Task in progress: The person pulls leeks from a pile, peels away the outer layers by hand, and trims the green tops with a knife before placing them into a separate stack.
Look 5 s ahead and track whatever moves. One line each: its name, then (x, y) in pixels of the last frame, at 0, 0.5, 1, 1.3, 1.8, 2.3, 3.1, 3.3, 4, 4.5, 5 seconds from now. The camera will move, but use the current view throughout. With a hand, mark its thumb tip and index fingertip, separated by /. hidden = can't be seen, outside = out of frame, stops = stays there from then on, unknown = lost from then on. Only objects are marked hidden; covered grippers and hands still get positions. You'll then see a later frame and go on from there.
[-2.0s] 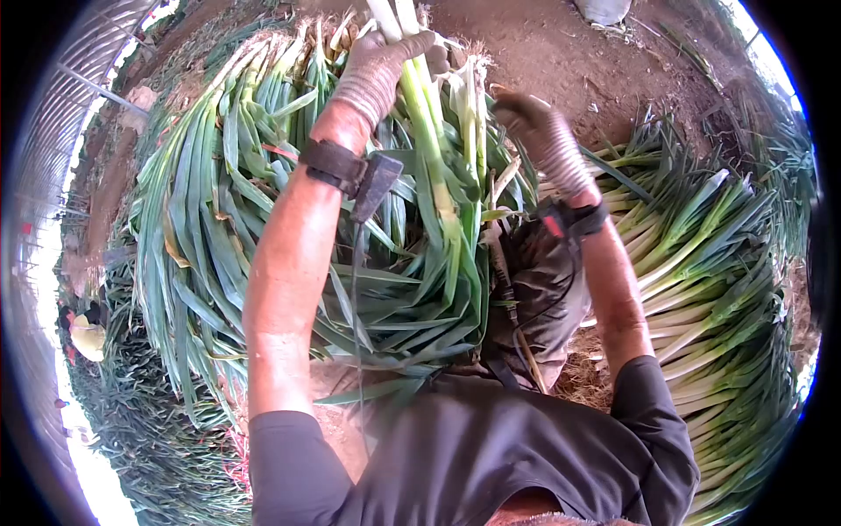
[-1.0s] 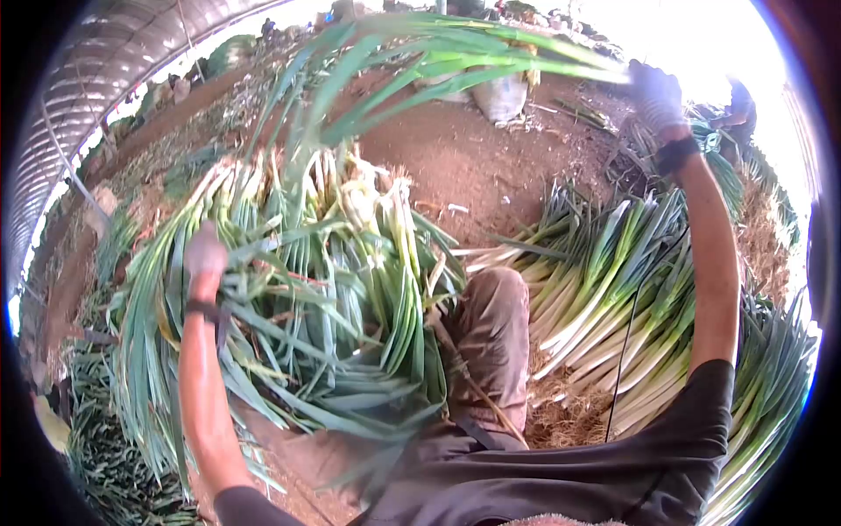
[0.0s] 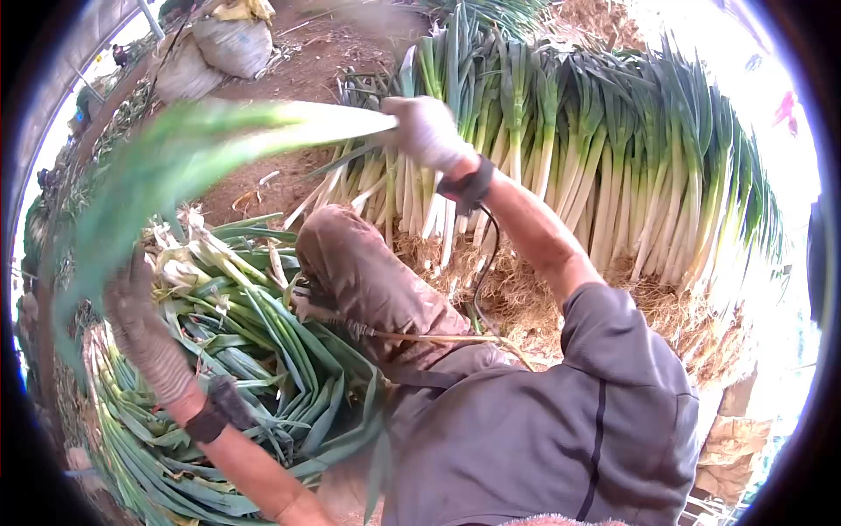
pair of leeks: (243, 138) (509, 128) (487, 141) (496, 132) (499, 139) (450, 112) (211, 242) (208, 264) (193, 294) (209, 291) (196, 260)
left hand: (119, 307)/(118, 254) (263, 340)/(253, 329) (264, 358)/(257, 352) (264, 355)/(261, 350) (268, 345)/(264, 339) (312, 298)/(300, 280) (306, 316)/(305, 323) (334, 392)/(328, 390) (162, 303)/(162, 300) (210, 316)/(211, 312) (264, 412)/(264, 398)
right hand: (374, 134)/(380, 123) (486, 161)/(486, 170) (476, 171)/(470, 173) (492, 167)/(477, 174) (491, 170)/(476, 182) (472, 189)/(447, 198) (293, 286)/(289, 316) (278, 276)/(273, 315) (299, 343)/(308, 341) (306, 342)/(312, 350) (253, 266)/(255, 304)

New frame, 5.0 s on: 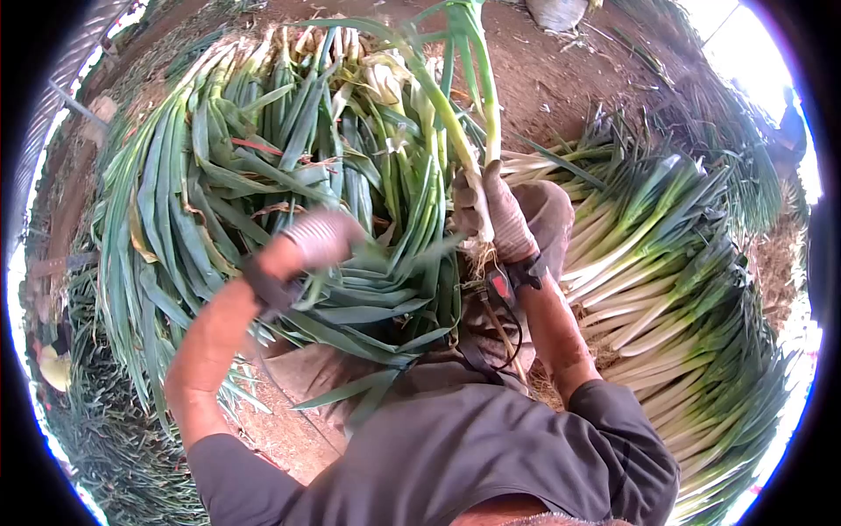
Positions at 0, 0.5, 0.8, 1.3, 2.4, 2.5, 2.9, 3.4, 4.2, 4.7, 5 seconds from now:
pair of leeks: (460, 99) (447, 126) (414, 122) (398, 182) (324, 228) (317, 201) (348, 203) (338, 199) (352, 194) (358, 201) (362, 197)
knife-like tool with hose: hidden hidden hidden hidden hidden hidden hidden hidden (407, 220) (412, 266) (409, 266)
left hand: (340, 254)/(352, 245) (432, 134)/(440, 136) (371, 69)/(391, 76) (355, 163)/(385, 124) (331, 270)/(298, 248) (330, 237)/(295, 218) (364, 224)/(331, 212) (358, 223)/(326, 209) (370, 229)/(330, 193) (375, 223)/(331, 197) (379, 219)/(337, 198)
right hand: (501, 163)/(456, 183) (489, 185)/(452, 212) (474, 227)/(447, 253) (452, 260)/(450, 274) (454, 256)/(456, 214) (455, 266)/(459, 219) (453, 252)/(470, 211) (505, 209)/(505, 185) (416, 245)/(425, 216) (436, 311)/(429, 287) (431, 312)/(433, 295)

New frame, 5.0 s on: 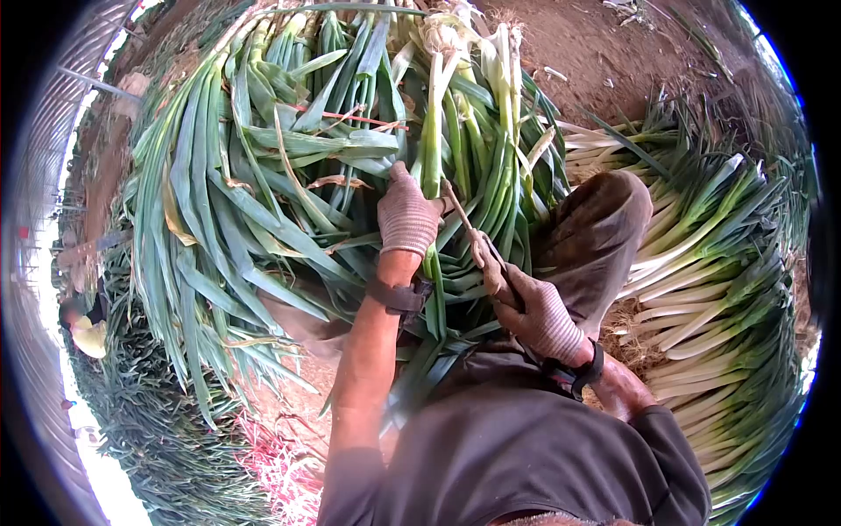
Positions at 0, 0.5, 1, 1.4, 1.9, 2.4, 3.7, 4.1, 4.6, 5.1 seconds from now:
pair of leeks: (431, 171) (438, 171) (440, 171) (439, 172) (442, 172) (442, 168) (437, 201) (435, 194) (499, 200) (749, 101)
knife-like tool with hose: (486, 256) (488, 263) (489, 249) (490, 249) (485, 223) (482, 150) (497, 161) (506, 179) (524, 252) (524, 252)
left hand: (449, 197)/(402, 171) (451, 199)/(410, 173) (457, 209)/(410, 172) (457, 206)/(411, 175) (459, 205)/(410, 176) (458, 207)/(412, 176) (449, 221)/(432, 201) (447, 223)/(426, 203) (499, 266)/(481, 214) outside
right hand: (503, 306)/(507, 289) (503, 309)/(510, 296) (502, 303)/(508, 284) (502, 295)/(514, 285) (496, 269)/(504, 255) (486, 188)/(498, 181) (498, 196)/(507, 189) (512, 220)/(521, 210) (555, 201)/(567, 123) (775, 213)/(785, 217)

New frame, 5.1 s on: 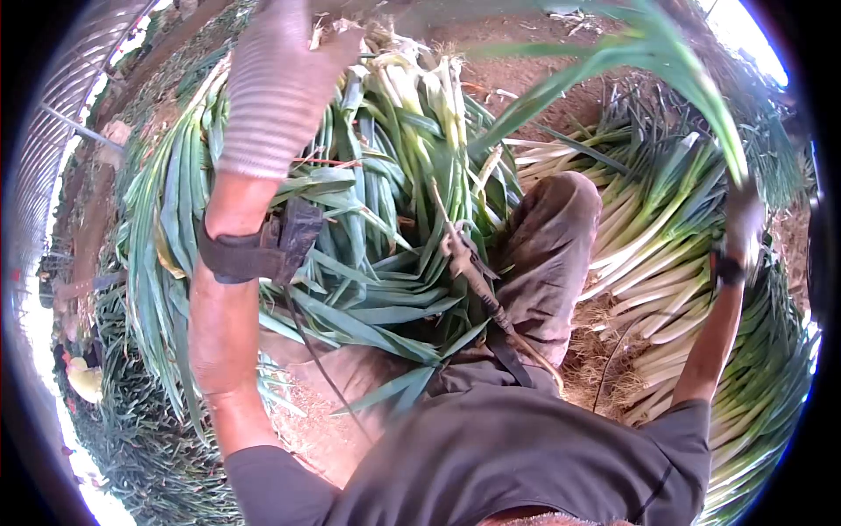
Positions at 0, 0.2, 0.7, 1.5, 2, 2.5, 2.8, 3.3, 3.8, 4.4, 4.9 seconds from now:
pair of leeks: (683, 72) (773, 232) hidden hidden hidden hidden hidden hidden hidden hidden hidden
bunch of three leeks: hidden hidden (448, 136) (420, 108) (471, 122) (484, 120) (471, 125) (450, 128) (501, 118) (498, 116) (474, 128)
peeled leek leaf: hidden hidden hidden hidden (287, 71) (397, 36) stops
left hand: (359, 26)/outside (421, 168)/(412, 153) (470, 173)/(449, 163) (399, 23)/(362, 9) (225, 30)/(210, 34) (417, 126)/(396, 118) (428, 104)/(421, 99) (399, 14)/(398, 19) (344, 80)/(316, 48) (417, 131)/(396, 121) (408, 52)/(404, 54)
right hand: (731, 172)/(743, 173) (718, 310)/(717, 328) (572, 157)/(571, 155) (417, 127)/(409, 132) (461, 127)/(458, 134) (466, 113)/(468, 125) (456, 119)/(448, 123) (444, 124)/(432, 128) (491, 103)/(487, 113) (485, 110)/(480, 117) (458, 128)/(458, 129)

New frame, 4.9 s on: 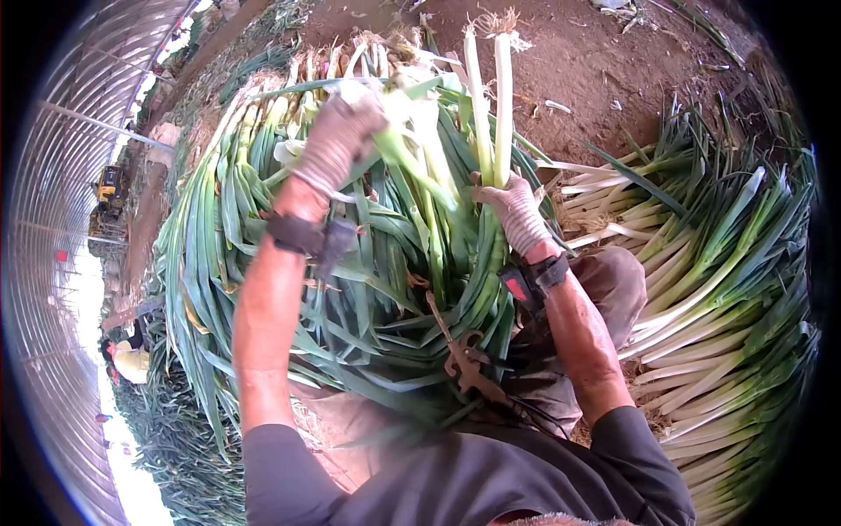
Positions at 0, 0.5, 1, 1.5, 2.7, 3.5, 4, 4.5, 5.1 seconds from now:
bunch of three leeks: (493, 184) (469, 172) (476, 180) (474, 182) (480, 187) (452, 201) (361, 229) (773, 292) hidden
left hand: (387, 116)/(383, 119) (298, 42)/(297, 45) (461, 121)/(434, 134) (423, 120)/(426, 132) (315, 87)/(291, 61) (444, 138)/(450, 111) (296, 93)/(323, 27) unknown
right hand: (471, 188)/(476, 183) (446, 187)/(450, 173) (458, 198)/(470, 184) (455, 196)/(465, 183) (457, 202)/(463, 188) (444, 235)/(442, 211) (419, 50)/outside unknown

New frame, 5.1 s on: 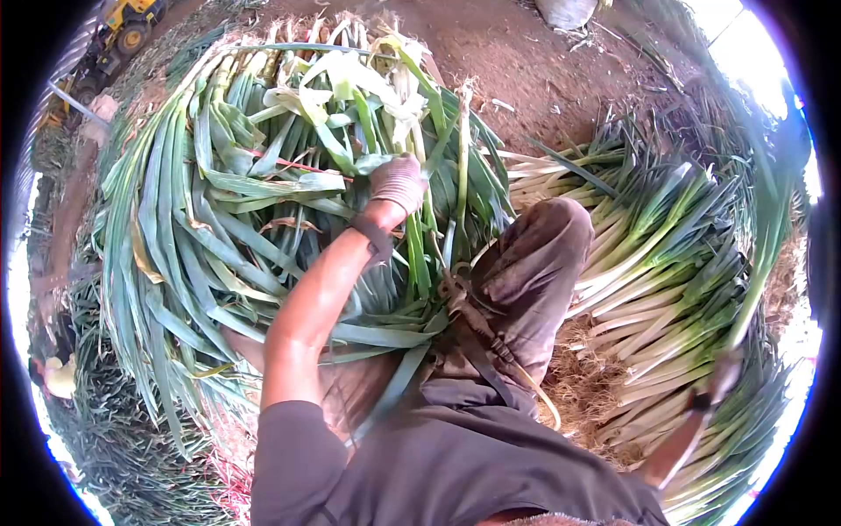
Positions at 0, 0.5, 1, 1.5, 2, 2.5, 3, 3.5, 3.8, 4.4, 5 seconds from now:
bunch of three leeks: (766, 256) (720, 283) hidden hidden hidden hidden hidden hidden hidden hidden hidden
pair of leeks: hidden hidden (419, 189) (420, 177) (417, 158) (423, 160) (429, 139) (430, 140) (432, 170) (426, 156) (503, 129)
left hand: (425, 181)/(405, 166) (411, 167)/(401, 161) (387, 129)/(385, 134) (416, 178)/(407, 170) (415, 167)/(410, 157) (404, 147)/(398, 136) (425, 126)/(420, 115) (357, 15)/(361, 15) outside (392, 55)/(376, 64) (360, 145)/(351, 85)
right hand: (696, 351)/(707, 350) (693, 313)/(701, 320) (429, 175)/(439, 174) (422, 174)/(431, 171) (426, 164)/(425, 163) (443, 141)/(445, 137) (433, 143)/(420, 155) (437, 139)/(426, 170) (441, 167)/(433, 196) (421, 169)/(422, 196) (504, 112)/(488, 140)

